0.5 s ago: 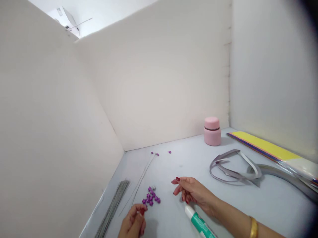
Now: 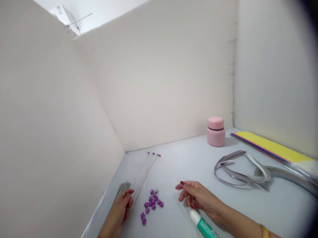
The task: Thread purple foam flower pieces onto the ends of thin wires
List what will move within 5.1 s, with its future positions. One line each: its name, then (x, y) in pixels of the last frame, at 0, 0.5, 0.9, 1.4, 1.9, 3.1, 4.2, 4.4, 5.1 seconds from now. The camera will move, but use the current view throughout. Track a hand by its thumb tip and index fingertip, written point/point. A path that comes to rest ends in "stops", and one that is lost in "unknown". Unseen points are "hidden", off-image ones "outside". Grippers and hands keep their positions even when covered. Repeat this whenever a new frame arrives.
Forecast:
green and white glue pen: (207, 231) (207, 231) (207, 231) (213, 234) (238, 206) (241, 205) stops
left hand: (132, 192)/(133, 192) (132, 190)/(134, 191) (128, 204)/(129, 197) outside outside outside outside outside unknown
right hand: (180, 180)/(178, 189) (180, 180)/(178, 189) (184, 185)/(181, 187) outside/(202, 216) (238, 217)/(229, 208) outside outside outside (204, 217)/(203, 224)

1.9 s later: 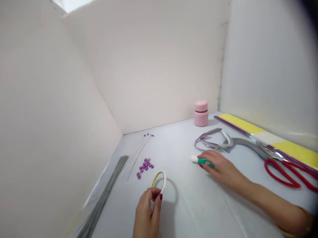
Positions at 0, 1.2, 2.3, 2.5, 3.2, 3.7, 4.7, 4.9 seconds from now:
roll of thin white tape: (158, 184) (166, 181) (168, 183) (168, 182) (149, 193) (136, 201) (137, 192) (137, 192)
left hand: (158, 195)/(161, 196) (172, 189)/(175, 189) (176, 190)/(179, 190) (177, 187)/(179, 188) unknown
right hand: (202, 165)/(198, 161) (183, 182)/(178, 181) (185, 184)/(182, 190) (183, 181)/(180, 186) (181, 168)/(179, 171) (176, 168)/(177, 172) (180, 173)/(183, 177) (180, 172)/(182, 177)

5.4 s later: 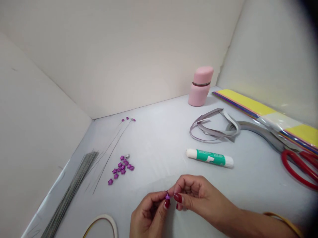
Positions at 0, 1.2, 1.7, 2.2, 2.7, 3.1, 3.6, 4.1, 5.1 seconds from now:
right hand: (174, 197)/(176, 200) (172, 192)/(175, 196) (173, 199)/(176, 202) (174, 205)/(174, 209) (172, 198)/(171, 202) (171, 200)/(170, 205) (173, 203)/(173, 208) stops

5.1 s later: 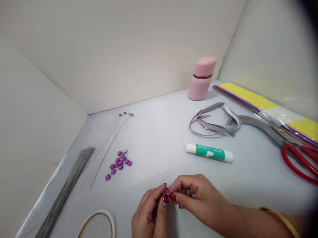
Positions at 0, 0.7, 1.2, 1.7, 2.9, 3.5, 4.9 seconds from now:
right hand: (173, 197)/(172, 202) (174, 197)/(171, 204) (176, 197)/(172, 203) (171, 188)/(176, 188) (169, 188)/(171, 192) stops

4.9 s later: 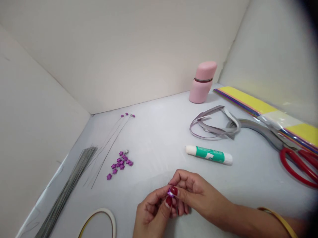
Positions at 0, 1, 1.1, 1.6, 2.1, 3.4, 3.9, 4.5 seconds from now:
right hand: (169, 187)/(173, 191) (169, 188)/(171, 193) (169, 188)/(171, 194) (168, 193)/(171, 195) (169, 195)/(171, 195) (171, 189)/(172, 194) (169, 188)/(171, 192) (173, 194)/(172, 202)

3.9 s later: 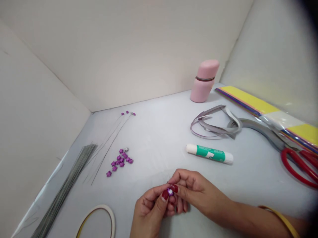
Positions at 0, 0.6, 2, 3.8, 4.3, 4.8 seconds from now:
purple foam flower piece: (170, 192) (168, 190) (167, 188) hidden hidden (99, 215)
right hand: (169, 185)/(171, 190) (173, 191)/(172, 200) (173, 192)/(168, 200) (64, 192)/(70, 191) (57, 189)/(65, 190) (64, 172)/(69, 177)

